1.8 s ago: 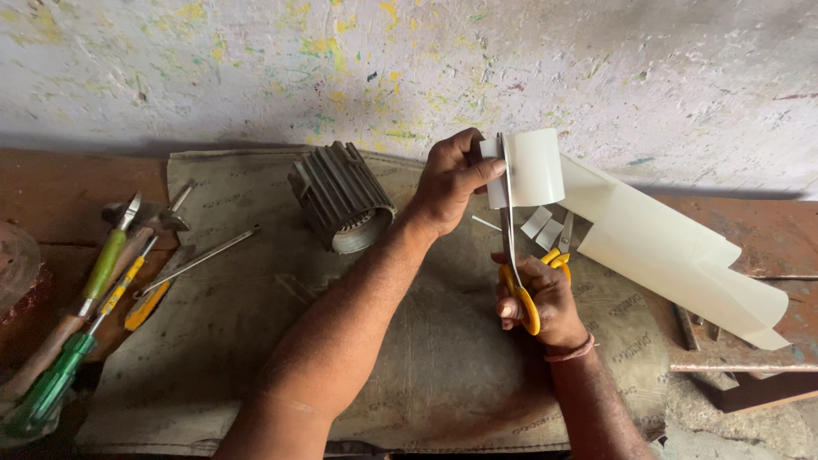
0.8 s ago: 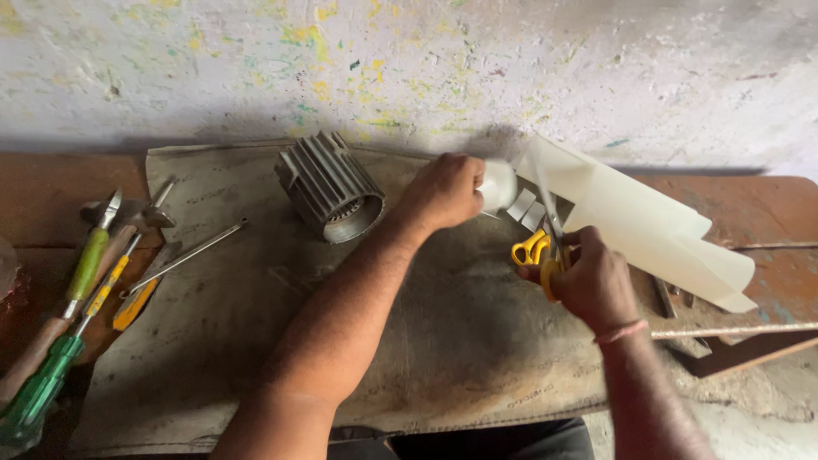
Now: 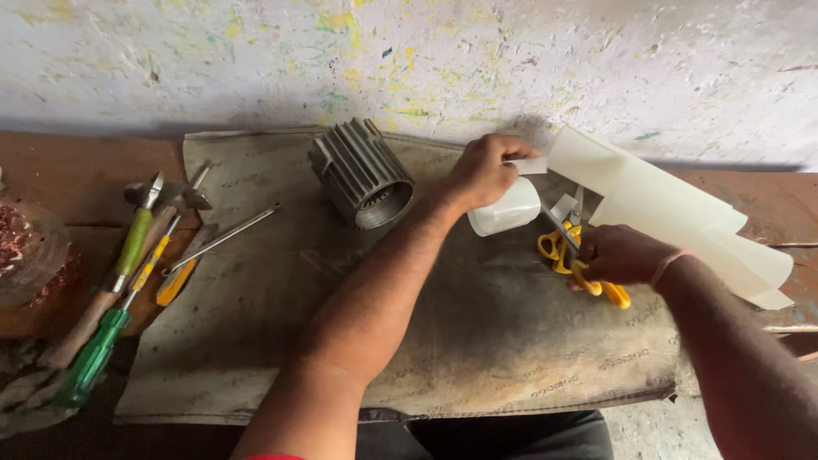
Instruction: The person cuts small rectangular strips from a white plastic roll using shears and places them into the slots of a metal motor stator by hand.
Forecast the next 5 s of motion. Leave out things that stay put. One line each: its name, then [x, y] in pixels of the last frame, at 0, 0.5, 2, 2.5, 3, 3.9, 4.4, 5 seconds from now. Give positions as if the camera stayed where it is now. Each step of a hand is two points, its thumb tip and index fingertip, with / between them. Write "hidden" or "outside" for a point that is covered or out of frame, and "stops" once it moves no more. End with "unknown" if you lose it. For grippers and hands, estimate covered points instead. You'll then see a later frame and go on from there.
small white plastic strip: [527, 166] [543, 174] [441, 214] hidden hidden hidden hidden hidden
left hand: [516, 166]/[537, 149] [527, 164]/[534, 156] [432, 156]/[414, 114] [426, 178]/[382, 121] [407, 150]/[382, 124] [329, 140]/[326, 163] [333, 139]/[338, 142] [332, 140]/[339, 145]
right hand: [573, 285]/[585, 273] [550, 193]/[566, 164] [437, 220]/[446, 209] [413, 203]/[415, 190] [397, 197]/[400, 192] [393, 192]/[394, 189] [390, 198]/[385, 186] [388, 211]/[386, 190]

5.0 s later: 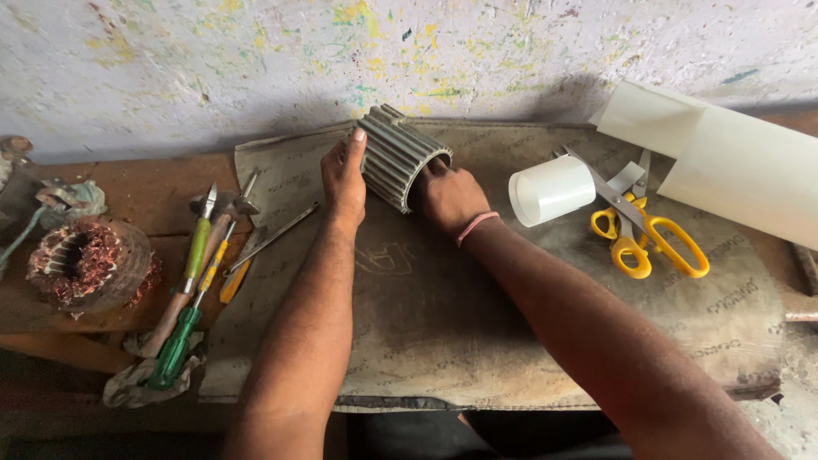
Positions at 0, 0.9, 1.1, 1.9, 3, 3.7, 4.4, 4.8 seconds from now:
finned metal motor stator: [401, 157] [401, 157] [400, 157] [401, 159] [440, 133] [433, 132] stops
left hand: [357, 134]/[371, 137] [357, 134]/[369, 137] [356, 134]/[369, 139] [357, 134]/[368, 141] [399, 89]/[401, 110] [395, 87]/[396, 104] stops
right hand: [430, 196]/[427, 174] [430, 199]/[422, 173] [427, 199]/[421, 175] [548, 196]/[551, 189] [499, 202]/[509, 203] [454, 179]/[464, 169] [453, 165]/[455, 165] [473, 158]/[484, 163]

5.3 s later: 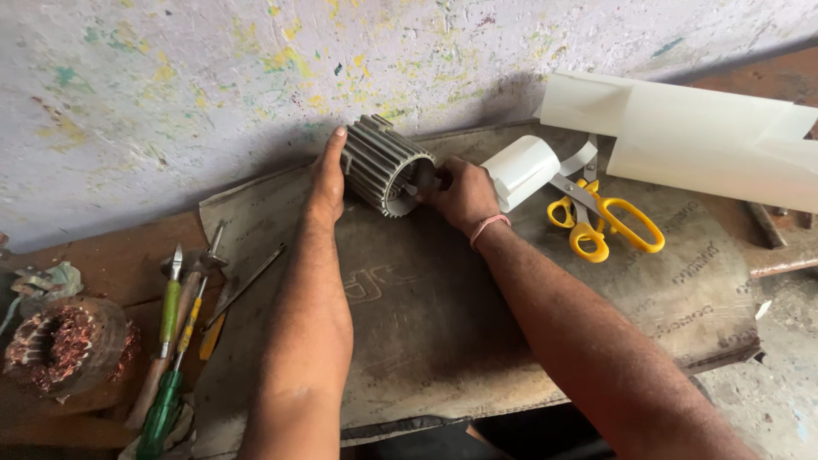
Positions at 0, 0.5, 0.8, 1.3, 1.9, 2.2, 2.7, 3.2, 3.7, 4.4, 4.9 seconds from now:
curled white plastic roll: [520, 171] [520, 171] [520, 171] [520, 171] [520, 171] [520, 171] [520, 171] [520, 171] [520, 171] [504, 178] [496, 173]
finned metal motor stator: [387, 165] [384, 165] [384, 166] [382, 166] [386, 165] [386, 166] [387, 165] [389, 164] [397, 163] [361, 173] [361, 173]
small white plastic strip: [412, 190] [411, 189] [413, 189] hidden hidden hidden [412, 189] [429, 186] [450, 182] [465, 213] [440, 240]
left hand: [341, 131]/[345, 135] [340, 134]/[350, 136] [338, 134]/[349, 137] [334, 135]/[347, 136] [337, 134]/[345, 136] [337, 135]/[346, 136] [340, 136]/[344, 136] [340, 136]/[347, 138] [335, 127]/[335, 117] [476, 223]/[469, 212] [485, 199]/[460, 158]
right hand: [420, 195]/[439, 178] [410, 188]/[438, 174] [411, 190]/[439, 177] [433, 184]/[439, 180] [426, 190]/[426, 181] [422, 198]/[423, 188] [421, 194]/[422, 188] [417, 190]/[420, 179] [483, 203]/[484, 207] [536, 143]/[563, 118] [516, 133]/[525, 113]

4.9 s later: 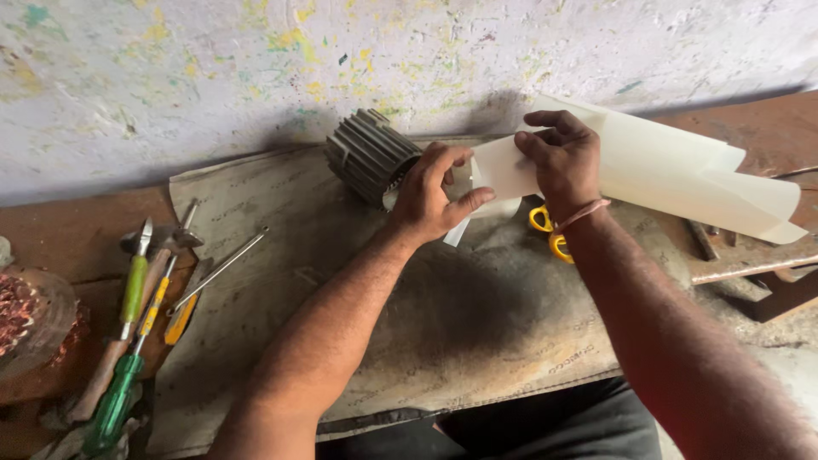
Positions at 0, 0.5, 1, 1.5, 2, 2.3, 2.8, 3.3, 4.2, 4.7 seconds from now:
large yellow-handled shears: [581, 208] [581, 208] [581, 208] [564, 202] [591, 205] [550, 218] [527, 201] stops
curled white plastic roll: [504, 169] [496, 153] [494, 145] [471, 157] [476, 140] [472, 50] [495, 78] [450, 54] [479, 81] [493, 82]
left hand: [491, 191]/[470, 151] [480, 190]/[476, 170] [458, 164]/[468, 155] [463, 167]/[470, 150] [464, 157]/[467, 143] [467, 75]/[469, 68] [478, 97]/[477, 82] [439, 76]/[436, 65] [467, 96]/[458, 82] [479, 103]/[468, 66]
right hand: [518, 136]/[525, 120] [528, 131]/[529, 116] [525, 138]/[533, 135] [568, 234]/[581, 208] [606, 228]/[608, 188] [583, 264]/[549, 222] [541, 244]/[525, 198] [565, 247]/[525, 208] [548, 247]/[525, 203] [542, 247]/[525, 199]

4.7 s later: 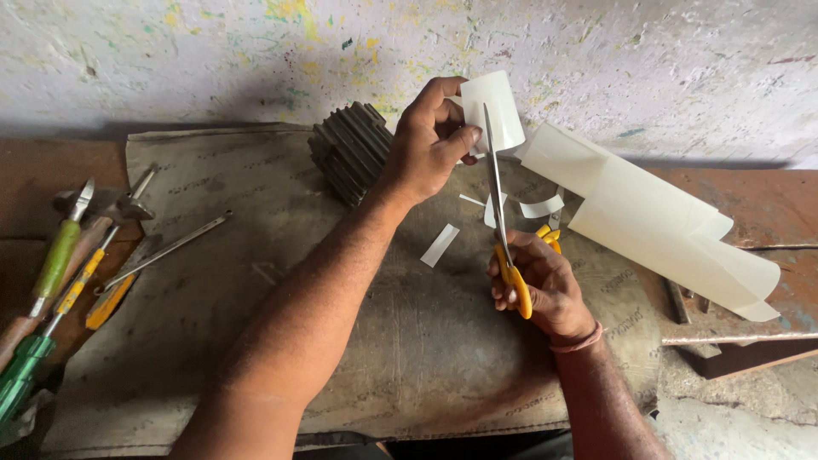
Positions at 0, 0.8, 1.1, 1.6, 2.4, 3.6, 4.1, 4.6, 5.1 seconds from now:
large yellow-handled shears: [505, 245] [505, 245] [504, 245] [503, 245] [506, 238] [501, 242] [503, 241] [525, 232] [514, 209]
curled white plastic roll: [492, 112] [492, 111] [493, 111] [494, 113] [504, 121] [511, 144] [515, 138] [441, 174] [454, 103]
small white plastic strip: hidden hidden hidden hidden hidden [478, 152] [477, 147] [459, 197] [443, 240]
left hand: [475, 131]/[471, 91] [475, 130]/[471, 85] [474, 131]/[470, 85] [475, 130]/[471, 86] [485, 141]/[482, 88] [480, 141]/[480, 136] [482, 137]/[471, 138] [447, 226]/[446, 223] [458, 110]/[457, 79]
right hand: [513, 291]/[501, 237] [517, 288]/[502, 236] [517, 288]/[502, 236] [516, 290]/[501, 237] [514, 287]/[502, 236] [510, 294]/[499, 240] [511, 290]/[501, 242] [524, 265]/[523, 228] [511, 241]/[503, 200]

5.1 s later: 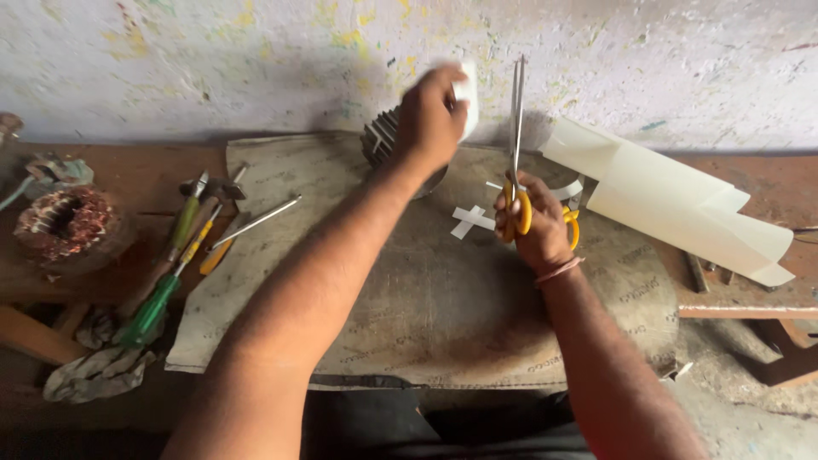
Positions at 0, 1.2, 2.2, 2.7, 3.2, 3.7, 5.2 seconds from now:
large yellow-handled shears: [515, 179] [491, 195] stops
curled white plastic roll: [465, 101] [485, 96] [481, 104] [481, 105] [480, 106] [478, 107] [494, 125]
left hand: [466, 105]/[463, 81] [470, 100]/[467, 84] [465, 109]/[462, 75] [464, 111]/[460, 76] [464, 111]/[460, 77] [462, 111]/[458, 78] [472, 113]/[465, 110]
right hand: [515, 206]/[511, 176] [490, 229]/[488, 194] [485, 232]/[483, 199] [484, 232]/[482, 200] [483, 231]/[481, 199] [481, 231]/[481, 197] [490, 230]/[484, 196]

